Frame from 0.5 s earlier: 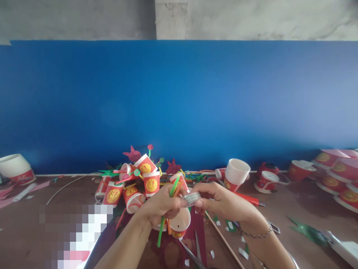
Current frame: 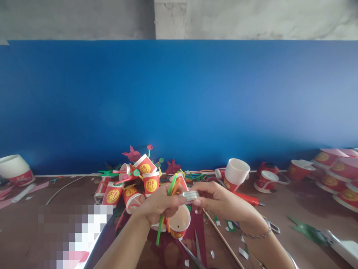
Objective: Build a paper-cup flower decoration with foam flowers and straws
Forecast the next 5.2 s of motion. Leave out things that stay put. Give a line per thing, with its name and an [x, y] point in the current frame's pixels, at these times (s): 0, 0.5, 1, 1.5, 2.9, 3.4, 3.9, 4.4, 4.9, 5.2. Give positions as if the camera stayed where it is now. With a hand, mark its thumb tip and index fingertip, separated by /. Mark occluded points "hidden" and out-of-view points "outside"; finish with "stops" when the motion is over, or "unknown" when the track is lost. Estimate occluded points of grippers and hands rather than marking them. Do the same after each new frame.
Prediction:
left hand: [188, 200]/[182, 196] [189, 201]/[183, 195] [187, 202]/[186, 197] [182, 200]/[188, 192] [190, 202]/[183, 199] [182, 203]/[182, 198] [181, 200]/[182, 198] [183, 197]/[182, 195] [182, 199]/[182, 197] [180, 198]/[182, 197]

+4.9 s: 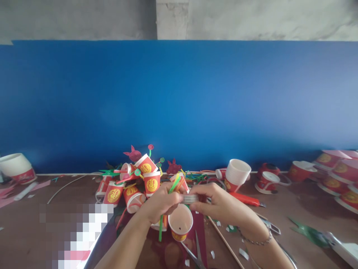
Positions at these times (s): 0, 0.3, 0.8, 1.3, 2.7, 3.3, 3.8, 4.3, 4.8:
left hand: [183, 199]/[182, 197] [180, 198]/[182, 197] [186, 201]/[187, 198] [184, 201]/[180, 197] [191, 196]/[183, 196] stops
right hand: [189, 205]/[191, 206] [187, 205]/[190, 206] [185, 205]/[194, 206] [189, 203]/[187, 199] [191, 201]/[189, 201] [190, 201]/[187, 200] [196, 194]/[188, 196] [192, 201]/[188, 201] [191, 198]/[188, 201]

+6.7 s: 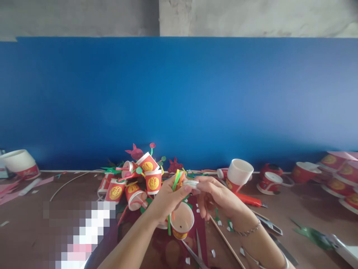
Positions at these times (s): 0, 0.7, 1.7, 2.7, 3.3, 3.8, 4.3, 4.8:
bundle of green, yellow and orange straws: hidden [171, 199] [169, 199] [168, 205] stops
small roll of clear tape: [191, 185] [190, 188] [191, 187] [191, 190] [190, 193] stops
right hand: [194, 184]/[194, 194] [194, 188]/[191, 197] [192, 189]/[191, 196] [195, 193]/[189, 188] [191, 197]/[190, 195] [189, 200]/[189, 197] [186, 197]/[187, 195] [188, 199]/[190, 199]

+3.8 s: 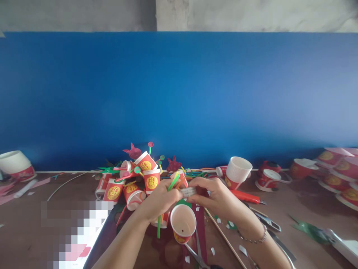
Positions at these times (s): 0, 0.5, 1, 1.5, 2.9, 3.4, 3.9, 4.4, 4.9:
bundle of green, yellow and orange straws: [164, 203] [165, 202] [166, 204] [167, 204] [164, 196] [165, 196] [165, 195] [170, 206] [179, 218]
small roll of clear tape: [187, 193] [187, 192] [188, 193] [188, 191] [192, 198] [191, 192] [190, 183] [199, 173] [195, 174]
left hand: [180, 195]/[177, 198] [178, 195]/[179, 198] [182, 193]/[176, 194] [184, 194]/[179, 193] [186, 189]/[184, 183] [186, 184]/[183, 187] [184, 178]/[181, 182] [184, 179]/[188, 189] [195, 193]/[202, 206]
right hand: [188, 198]/[188, 195] [185, 196]/[186, 194] [187, 198]/[188, 198] [187, 196]/[188, 196] [192, 191]/[191, 199] [191, 181]/[190, 189] [187, 185]/[183, 175] [196, 169]/[194, 167] [190, 179]/[191, 169]

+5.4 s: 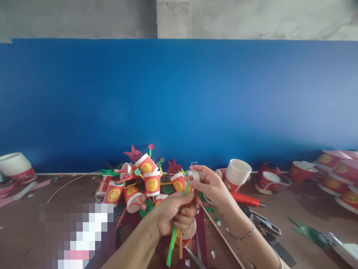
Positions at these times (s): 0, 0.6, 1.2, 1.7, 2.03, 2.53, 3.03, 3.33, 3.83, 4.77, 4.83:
bundle of green, yellow and orange straws: [178, 220] [178, 213] [176, 218] [177, 218] [178, 218] [178, 217] [175, 207] [176, 207] [176, 208] [174, 207] [173, 207]
small roll of clear tape: [194, 176] [197, 173] [195, 176] [196, 174] [195, 177] [197, 176] [196, 189] stops
left hand: [197, 194]/[200, 205] [191, 182]/[192, 195] [192, 183]/[191, 194] [193, 183]/[192, 196] [196, 187]/[192, 199] [196, 188]/[194, 199] [188, 186]/[190, 192] [186, 189]/[188, 194] [185, 193]/[188, 197] [188, 185]/[192, 198] [187, 184]/[191, 197]
right hand: [190, 181]/[191, 170] [192, 177]/[193, 167] [191, 183]/[190, 169] [192, 180]/[192, 167] [191, 180]/[192, 169] [192, 178]/[193, 168] [190, 183]/[193, 196] [188, 184]/[190, 195] [187, 185]/[190, 196] [186, 184]/[186, 192] [187, 184]/[186, 191]

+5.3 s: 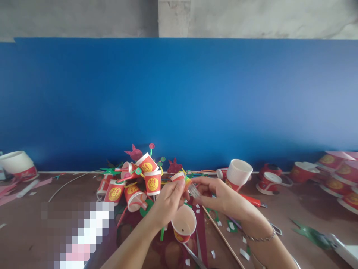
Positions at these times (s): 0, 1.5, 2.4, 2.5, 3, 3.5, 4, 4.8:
bundle of green, yellow and orange straws: [173, 207] [178, 221] [173, 214] [172, 213] [170, 208] [169, 202] stops
left hand: [184, 179]/[187, 199] [203, 200]/[200, 223] [196, 192]/[191, 195] [195, 191]/[190, 194] [189, 186]/[186, 193] [182, 181]/[181, 186] stops
right hand: [194, 198]/[186, 183] [195, 185]/[187, 176] [192, 187]/[186, 177] [192, 187]/[186, 177] [190, 188]/[184, 177] [192, 190]/[187, 179] [192, 191]/[187, 182] [192, 191]/[187, 188]

